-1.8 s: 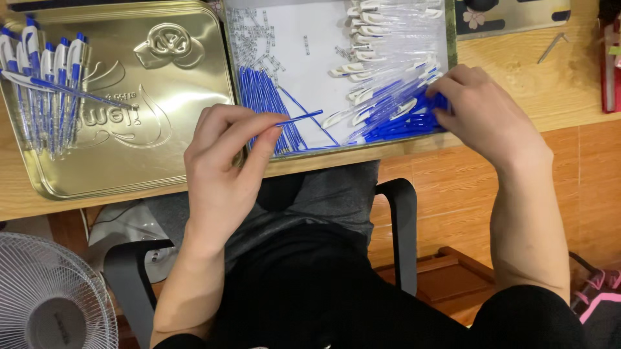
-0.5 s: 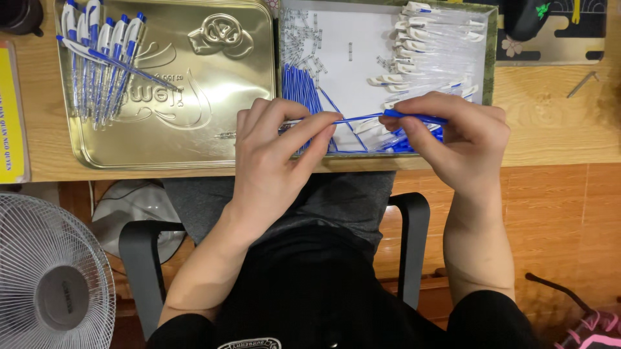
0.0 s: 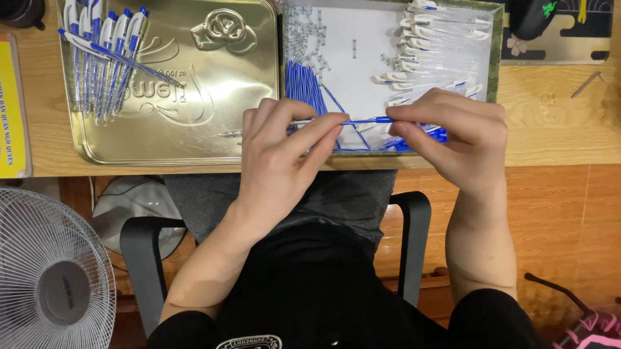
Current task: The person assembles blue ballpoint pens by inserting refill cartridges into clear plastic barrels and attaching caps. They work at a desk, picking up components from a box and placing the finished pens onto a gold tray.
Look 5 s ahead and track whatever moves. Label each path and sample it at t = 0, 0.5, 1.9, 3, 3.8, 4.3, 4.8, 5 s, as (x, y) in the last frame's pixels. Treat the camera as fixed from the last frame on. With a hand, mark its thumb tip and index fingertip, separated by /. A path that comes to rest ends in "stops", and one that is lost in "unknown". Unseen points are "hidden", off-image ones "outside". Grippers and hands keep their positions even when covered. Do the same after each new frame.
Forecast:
clear pen barrel with white clip: (281, 129) (285, 125) (326, 106) (340, 117) (294, 112) (83, 41) hidden hidden
thin blue ink refill: (340, 122) (318, 119) hidden hidden hidden hidden hidden hidden
blue plastic pen plunger: (403, 120) (376, 106) (293, 93) (303, 108) (264, 88) hidden hidden hidden
assembled blue and white pen: (116, 57) (116, 57) (116, 57) (116, 57) (116, 57) (116, 57) (149, 48) (161, 44)
bunch of assembled blue pens: (101, 58) (101, 58) (101, 58) (101, 58) (101, 58) (101, 58) (90, 50) (98, 46)
left hand: (335, 130)/(343, 117) (339, 125)/(343, 101) (275, 88)/(285, 76) (311, 115)/(255, 54) (288, 112)/(237, 45) (95, 36)/(85, 34) (163, 66)/(136, 20) (168, 51)/(132, 20)
right hand: (393, 123)/(393, 112) (380, 106)/(382, 95) (357, 134)/(363, 118) (376, 131)/(375, 119) (330, 157)/(331, 137) (355, 148)/(343, 143) (348, 147)/(338, 149) (357, 151)/(345, 153)

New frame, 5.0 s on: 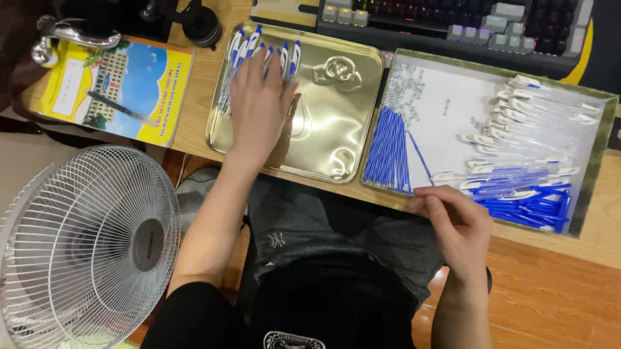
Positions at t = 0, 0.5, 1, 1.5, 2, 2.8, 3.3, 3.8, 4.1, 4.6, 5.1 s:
clear pen barrel with white clip: hidden hidden hidden hidden hidden (338, 136) (374, 165) (385, 191) (354, 190) (347, 166) (353, 165)
thin blue ink refill: hidden hidden hidden hidden hidden hidden hidden hidden hidden (417, 160) (476, 172)
assembled blue and white pen: (290, 76) (294, 74) (278, 68) (276, 91) stops
left hand: (293, 81)/(277, 56) (295, 106)/(289, 73) (286, 87)/(259, 50) (314, 127)/(321, 108) (389, 150)/(399, 131) (355, 132)/(361, 112) (396, 164)/(404, 161) (401, 198)/(406, 188) (382, 189)/(385, 188) (370, 165)/(381, 160) (382, 165)/(388, 156)
right hand: (429, 196)/(416, 194) (408, 182)/(397, 186) (285, 106)/(285, 77) (458, 104)/(458, 90) (548, 125)/(556, 109) (464, 132)/(446, 118) (402, 164)/(410, 159) (412, 193)/(411, 190) (407, 167)/(426, 161) (423, 172)/(425, 172) (468, 167)/(453, 165)

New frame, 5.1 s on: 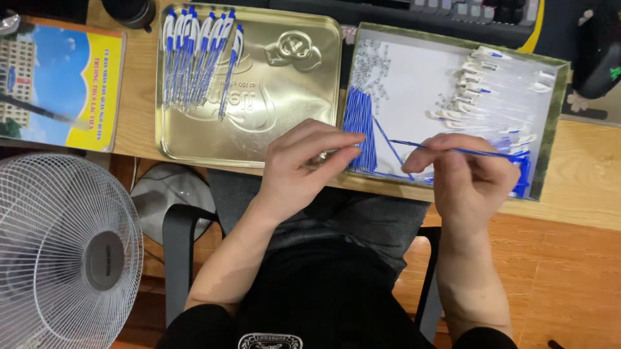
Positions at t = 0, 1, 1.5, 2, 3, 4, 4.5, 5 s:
clear pen barrel with white clip: (325, 153) (339, 158) (288, 139) (334, 170) (372, 177) (372, 194) (372, 167) (325, 148)
thin blue ink refill: (451, 149) (413, 147) (299, 132) (344, 170) (390, 177) hidden hidden hidden
blue plastic pen plunger: hidden hidden hidden (470, 169) (456, 175) (420, 156) (381, 141) (321, 131)
left hand: (356, 151)/(361, 141) (368, 158)/(373, 146) (300, 113)/(301, 88) (375, 164)/(386, 146) (424, 177)/(430, 175) (405, 167)/(417, 182) (378, 129)/(395, 109) (302, 124)/(306, 104)
right hand: (443, 145)/(428, 143) (387, 153)/(384, 128) (421, 147)/(421, 140) (469, 178)/(464, 160) (457, 169)/(453, 165) (423, 156)/(445, 144) (397, 169)/(401, 123) (377, 192)/(388, 168)

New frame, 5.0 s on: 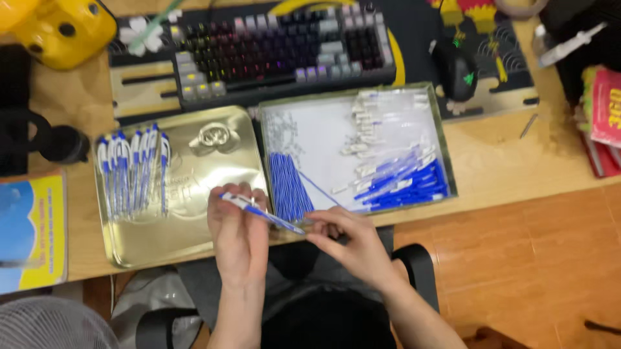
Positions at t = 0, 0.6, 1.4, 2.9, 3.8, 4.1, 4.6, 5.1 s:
clear pen barrel with white clip: (262, 213) (280, 214) (204, 198) (176, 170) stops
clear pen barrel with white clip: hidden hidden hidden (372, 154) (231, 197) (250, 208) (251, 200) (209, 204)
thin blue ink refill: (322, 191) (322, 191) (322, 191) (322, 191) (314, 190) (320, 182) (336, 175) hidden
blue plastic pen plunger: (241, 204) (258, 208) (171, 191) hidden hidden hidden hidden hidden
left hand: (223, 203)/(224, 186) (256, 211)/(242, 186) (185, 187)/(147, 167) (318, 212)/(324, 194) (236, 193)/(239, 174) (266, 201)/(270, 186) (266, 193)/(265, 183) (193, 192)/(203, 180)
right hand: (307, 238)/(307, 215) (322, 233)/(313, 228) (335, 232)/(325, 216) (381, 158)/(376, 145) (317, 195)/(321, 190) (321, 192)/(327, 189) (334, 178)/(328, 169) (298, 172)/(294, 166)

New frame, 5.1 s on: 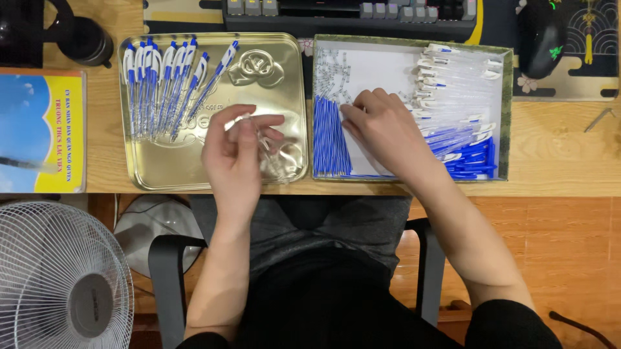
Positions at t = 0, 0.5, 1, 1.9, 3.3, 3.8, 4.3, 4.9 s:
clear pen barrel with white clip: (260, 138) (275, 129) (254, 140) (355, 151) (283, 136) (321, 152) (356, 161) (339, 156)
thin blue ink refill: hidden hidden hidden (403, 139) (383, 126) (404, 166) (378, 159) hidden
left hand: (246, 121)/(256, 109) (290, 127)/(277, 91) (274, 131)/(275, 109) (359, 169)/(366, 130) (298, 145)/(285, 104) (332, 150)/(360, 139) (374, 176)/(390, 151) (364, 151)/(361, 148)
right hand: (349, 120)/(345, 112) (357, 113)/(357, 110) (364, 117)/(366, 114) (426, 137)/(441, 114) (392, 133)/(396, 134) (408, 165)/(400, 165) (392, 161)/(396, 153) (479, 164)/(477, 146)

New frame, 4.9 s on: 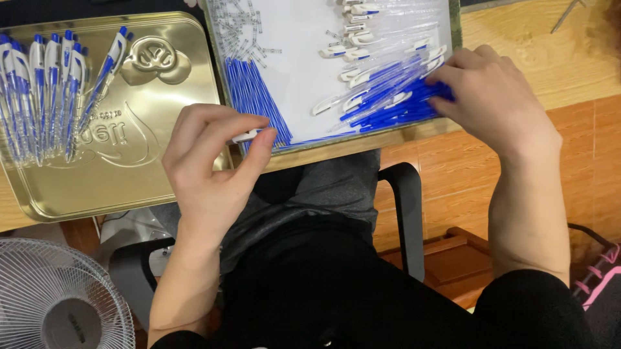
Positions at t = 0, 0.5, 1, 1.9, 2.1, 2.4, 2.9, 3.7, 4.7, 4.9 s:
clear pen barrel with white clip: (238, 139) (270, 138) (236, 150) (221, 156) (220, 155) (213, 152) (211, 147) (272, 137) (280, 135) (271, 138)
blue plastic pen plunger: (439, 91) (413, 112) (344, 130) (353, 109) (334, 130) (315, 127) (309, 128) (317, 123) (319, 124) (311, 130)
left hand: (269, 124)/(263, 122) (337, 138)/(317, 130) (311, 144)/(292, 135) (293, 138)/(268, 131) (295, 145)/(275, 132) (292, 135)/(272, 124) (290, 132)/(273, 115) (301, 146)/(277, 106) (283, 130)/(265, 130) (270, 123)/(262, 131)
right hand: (431, 101)/(428, 79) (409, 109)/(441, 82) (346, 128)/(373, 111) (368, 108)/(370, 86) (349, 130)/(355, 107) (327, 129)/(325, 103) (325, 132)/(315, 112) (337, 116)/(346, 114) (373, 142)/(379, 63) (350, 172)/(333, 63)

